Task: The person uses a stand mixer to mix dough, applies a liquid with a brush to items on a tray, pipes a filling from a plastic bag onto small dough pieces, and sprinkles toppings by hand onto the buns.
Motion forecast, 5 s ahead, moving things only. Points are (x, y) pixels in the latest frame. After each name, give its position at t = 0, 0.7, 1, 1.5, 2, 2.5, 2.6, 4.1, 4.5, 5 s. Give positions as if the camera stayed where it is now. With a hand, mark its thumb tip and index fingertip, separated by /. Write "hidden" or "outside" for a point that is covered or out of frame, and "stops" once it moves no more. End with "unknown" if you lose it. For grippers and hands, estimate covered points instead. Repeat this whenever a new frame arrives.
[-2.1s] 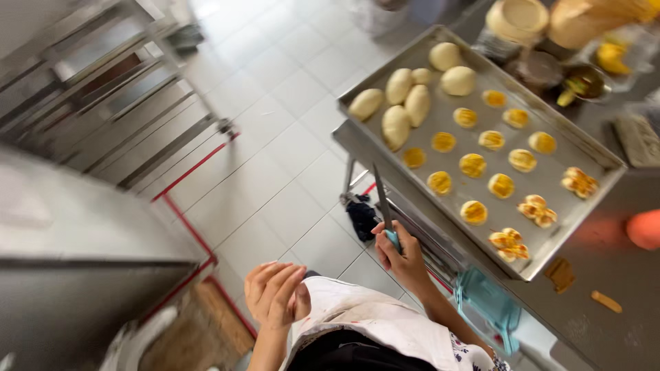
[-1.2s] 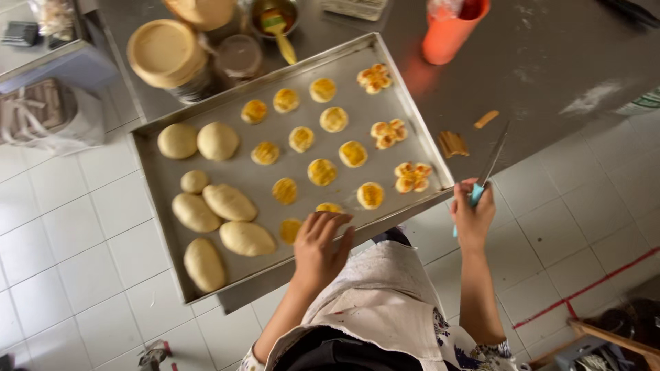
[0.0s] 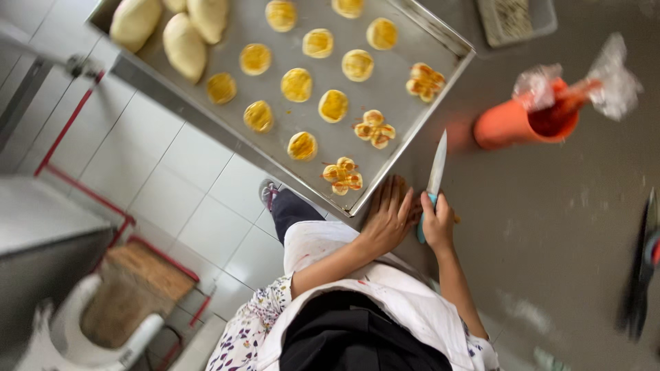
knife with light blue handle: (433, 188) (439, 206) (433, 214) (422, 222) (421, 226) (418, 225) (419, 225) (415, 230) stops
left hand: (414, 222)/(411, 190) (404, 209)/(400, 193) (403, 217)/(392, 200) (405, 217)/(392, 199) (398, 215)/(390, 201) (399, 217)/(391, 204) (399, 217)/(391, 204) (396, 221)/(389, 209) stops
right hand: (425, 196)/(424, 203) (441, 219)/(438, 193) (440, 229)/(436, 203) (432, 236)/(422, 212) (432, 239)/(423, 217) (431, 241)/(420, 218) (431, 240)/(420, 218) (428, 248)/(418, 225) stops

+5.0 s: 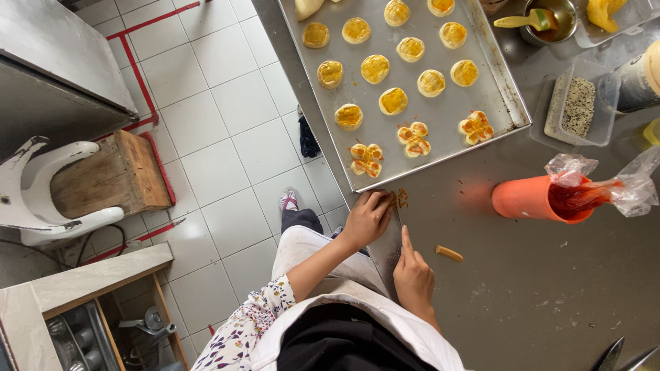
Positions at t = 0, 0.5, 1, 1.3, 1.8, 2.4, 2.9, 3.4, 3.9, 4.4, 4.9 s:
left hand: (388, 211)/(390, 196) (386, 210)/(389, 198) (387, 212)/(390, 199) (387, 212)/(389, 199) (385, 213)/(388, 199) (384, 213)/(387, 202) (382, 214)/(386, 202) (381, 213)/(384, 202) (380, 214)/(383, 205) stops

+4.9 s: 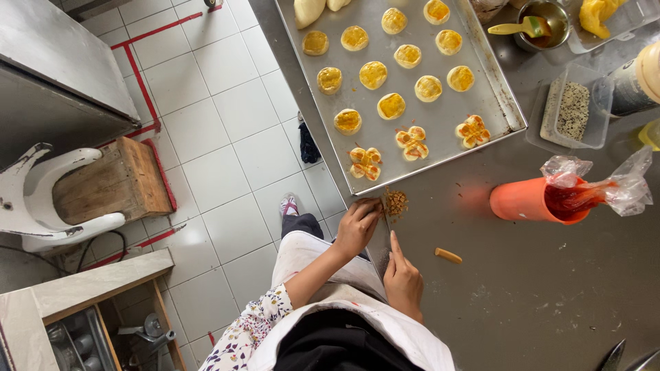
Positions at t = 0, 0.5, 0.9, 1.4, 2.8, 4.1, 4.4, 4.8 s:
knife with light blue handle: (390, 237) (390, 238) (390, 237) (392, 237) (389, 239) (404, 247) (413, 255) (442, 206)
left hand: (378, 215)/(380, 209) (377, 216)/(379, 208) (376, 216)/(380, 209) (374, 217)/(379, 209) (374, 215)/(375, 212) (397, 229)/(399, 218) (384, 214)/(388, 207) (376, 222)/(383, 222)
right hand: (391, 255)/(393, 231) (390, 255)/(393, 232) (391, 259)/(394, 236) (391, 258)/(393, 234) (388, 259)/(391, 237) (409, 267)/(400, 246) (419, 273)/(416, 252) (433, 221)/(446, 209)

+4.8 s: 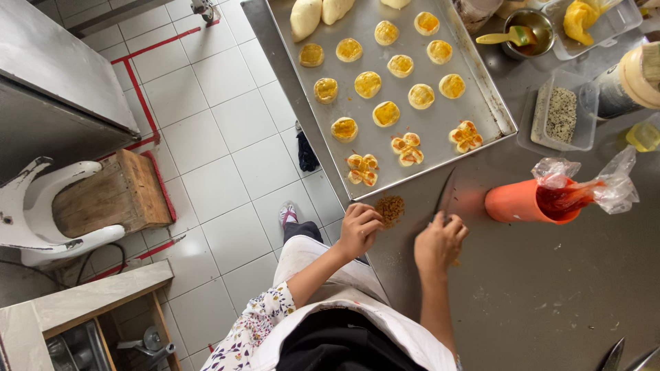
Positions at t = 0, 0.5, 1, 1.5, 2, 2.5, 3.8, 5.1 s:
left hand: (374, 226)/(381, 226) (328, 179)/(338, 173) (289, 117)/(298, 109) (280, 108)/(288, 97) (301, 114)/(311, 105) (324, 130)/(335, 121) (299, 124)/(308, 117) (312, 141)/(323, 134)
right hand: (430, 225)/(443, 212) (394, 211)/(397, 202) (342, 122)/(343, 116) (354, 114)/(359, 111) (384, 106)/(385, 100) (425, 174)/(426, 170) (421, 94)/(428, 89) (407, 201)/(420, 201)

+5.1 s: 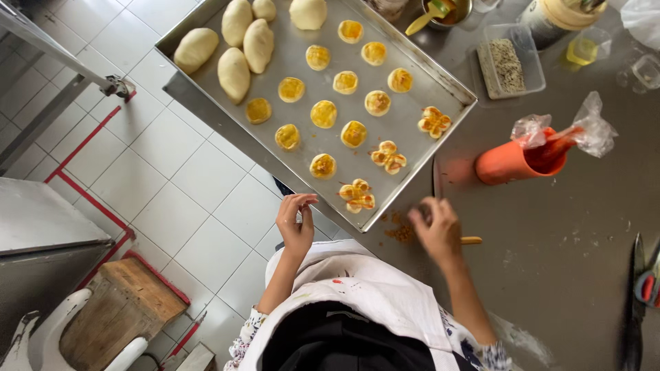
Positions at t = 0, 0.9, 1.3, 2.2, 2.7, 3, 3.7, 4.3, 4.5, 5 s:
left hand: (304, 206)/(312, 196) (292, 205)/(299, 195) (267, 206)/(272, 192) (266, 205)/(270, 191) (293, 217)/(300, 205) (334, 228)/(344, 218) (305, 236)/(312, 224) (269, 229)/(272, 216) (266, 228)/(269, 215) (263, 230)/(266, 216)
right hand: (412, 213)/(423, 207) (385, 62)/(387, 61) (372, 47)/(376, 43) (347, 72)/(341, 61) (427, 162)/(428, 155) (398, 232)/(396, 213) (358, 133)/(359, 128) (324, 110)/(320, 106) (320, 106)/(319, 103) (285, 133)/(278, 132)

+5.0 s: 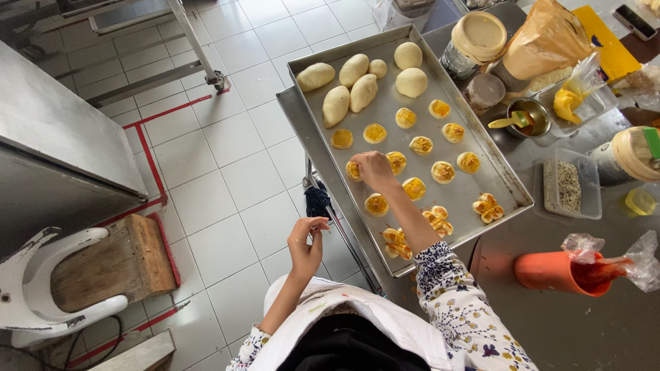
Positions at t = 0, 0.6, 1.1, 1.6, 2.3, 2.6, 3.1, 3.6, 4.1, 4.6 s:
bunch of cut sausage pieces: (425, 288) (425, 288) (432, 294) (432, 294) hidden hidden hidden hidden (439, 293) hidden
left hand: (316, 231)/(326, 220) (376, 257)/(390, 251) (391, 273)/(406, 266) (374, 258)/(387, 251) (305, 218)/(313, 206) (303, 213)/(311, 199) (307, 213)/(317, 195) (316, 215)/(327, 200) (343, 232)/(356, 220) (384, 262)/(399, 254)
right hand: (358, 164)/(353, 161) (444, 275)/(452, 266) (437, 305)/(444, 291) (439, 296)/(442, 290) (344, 131)/(345, 128) (345, 135)/(345, 132) (347, 136)/(345, 133) (385, 127)/(381, 123) (463, 218)/(472, 213) (416, 295)/(422, 276)

